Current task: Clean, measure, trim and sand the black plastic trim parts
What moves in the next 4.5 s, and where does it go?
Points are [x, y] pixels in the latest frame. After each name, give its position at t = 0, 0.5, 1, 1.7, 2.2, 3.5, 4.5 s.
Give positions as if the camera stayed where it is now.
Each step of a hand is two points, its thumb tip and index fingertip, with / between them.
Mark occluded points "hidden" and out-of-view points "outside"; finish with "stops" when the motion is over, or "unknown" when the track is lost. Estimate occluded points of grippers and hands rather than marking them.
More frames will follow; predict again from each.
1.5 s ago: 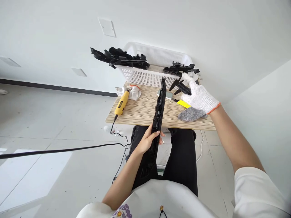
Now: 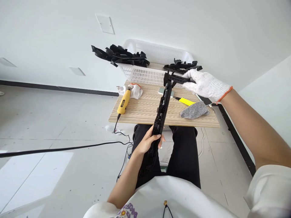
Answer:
black caliper: [184, 80] [184, 81] [185, 81] [187, 81] [188, 82] [186, 85] [187, 85]
right hand: [184, 84]/[184, 80] [186, 82]/[188, 78] [189, 82]/[187, 80] [189, 85]/[191, 77] [190, 85]/[191, 76] [189, 90]/[187, 80] [190, 89]/[189, 78]

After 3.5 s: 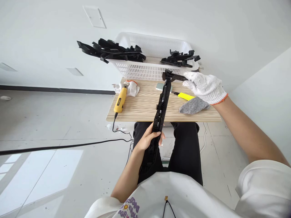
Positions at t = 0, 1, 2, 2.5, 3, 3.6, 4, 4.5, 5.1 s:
long black plastic trim part: [159, 121] [159, 121] [158, 120] [157, 120] [157, 119] [157, 119] [157, 120] [156, 119] [161, 103]
black caliper: [182, 78] [184, 78] [180, 92] [177, 95] [175, 95] [175, 95] [174, 95] [170, 94] [164, 91]
right hand: [186, 83]/[183, 72] [187, 82]/[187, 71] [182, 96]/[183, 88] [175, 98]/[180, 95] [174, 100]/[181, 96] [173, 101]/[180, 96] [174, 101]/[175, 94] unknown

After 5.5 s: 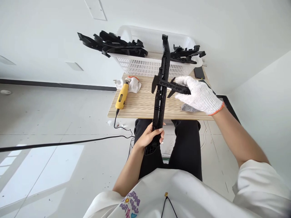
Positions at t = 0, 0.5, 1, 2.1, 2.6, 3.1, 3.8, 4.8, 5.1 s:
long black plastic trim part: [161, 100] [161, 101] [161, 102] [162, 103] [161, 102] [169, 86] [164, 84] stops
black caliper: [178, 88] [177, 94] [176, 97] [177, 98] [179, 96] [166, 94] [177, 96] [178, 98] [178, 98]
left hand: [163, 128]/[164, 125] [163, 129]/[165, 126] [162, 129]/[164, 126] [164, 129]/[165, 126] [163, 129]/[164, 126] [166, 133]/[168, 127] [165, 129]/[166, 119] stops
right hand: [176, 95]/[174, 82] [183, 97]/[175, 85] [182, 98]/[184, 94] [182, 100]/[189, 101] [182, 100]/[187, 102] [162, 107]/[169, 112] [183, 97]/[185, 92] [184, 100]/[189, 97] [184, 100]/[188, 97]

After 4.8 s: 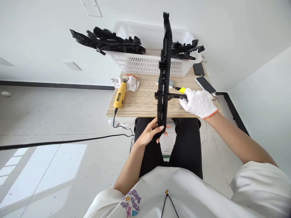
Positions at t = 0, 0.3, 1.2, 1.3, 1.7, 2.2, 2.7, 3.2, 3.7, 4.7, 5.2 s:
long black plastic trim part: [164, 83] [164, 83] [163, 81] [164, 81] [165, 81] [166, 82] [166, 82] [166, 82] [166, 82] [151, 81] [156, 80]
black caliper: [177, 96] [177, 96] [177, 95] [177, 96] [177, 95] [178, 95] [178, 94] [178, 94] [178, 94] [176, 97] [176, 106]
left hand: [164, 127]/[166, 118] [164, 126]/[166, 117] [165, 126]/[165, 115] [165, 126]/[165, 115] [165, 126]/[165, 115] [165, 126]/[165, 115] [165, 126]/[165, 115] [165, 126]/[165, 116] [165, 126]/[165, 115] [160, 123]/[155, 108] [163, 123]/[160, 110]
right hand: [183, 97]/[188, 95] [183, 98]/[188, 94] [182, 96]/[186, 92] [180, 97]/[187, 92] [182, 96]/[187, 92] [182, 96]/[188, 93] [185, 96]/[189, 93] [185, 96]/[188, 93] [184, 96]/[188, 94] [181, 99]/[184, 91] [180, 106]/[181, 101]

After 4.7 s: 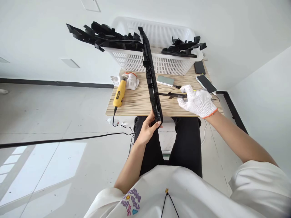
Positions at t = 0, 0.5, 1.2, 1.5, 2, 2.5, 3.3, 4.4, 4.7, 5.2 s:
long black plastic trim part: [151, 79] [157, 78] [161, 77] stops
black caliper: [176, 96] [176, 105] [176, 104] [176, 104] [175, 104] [175, 104] [175, 103] [176, 103] [176, 103] [175, 108]
right hand: [182, 97]/[185, 90] [181, 105]/[181, 100] [179, 105]/[183, 100] [179, 104]/[183, 100] [179, 104]/[183, 100] [177, 105]/[183, 100] [178, 103]/[183, 100] [179, 104]/[183, 100] [177, 105]/[183, 99] [179, 109]/[181, 102]

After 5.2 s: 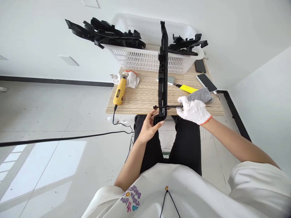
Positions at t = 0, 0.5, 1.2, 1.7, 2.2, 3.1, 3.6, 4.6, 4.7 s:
black caliper: [176, 107] [177, 107] [177, 107] [177, 107] [176, 110] [177, 110] [177, 106] [177, 95] [177, 95]
right hand: [180, 107]/[181, 100] [180, 108]/[184, 103] [180, 106]/[184, 104] [177, 108]/[184, 104] [179, 110]/[182, 106] [179, 109]/[184, 106] [178, 107]/[186, 103] [180, 96]/[184, 92] [180, 96]/[185, 92]

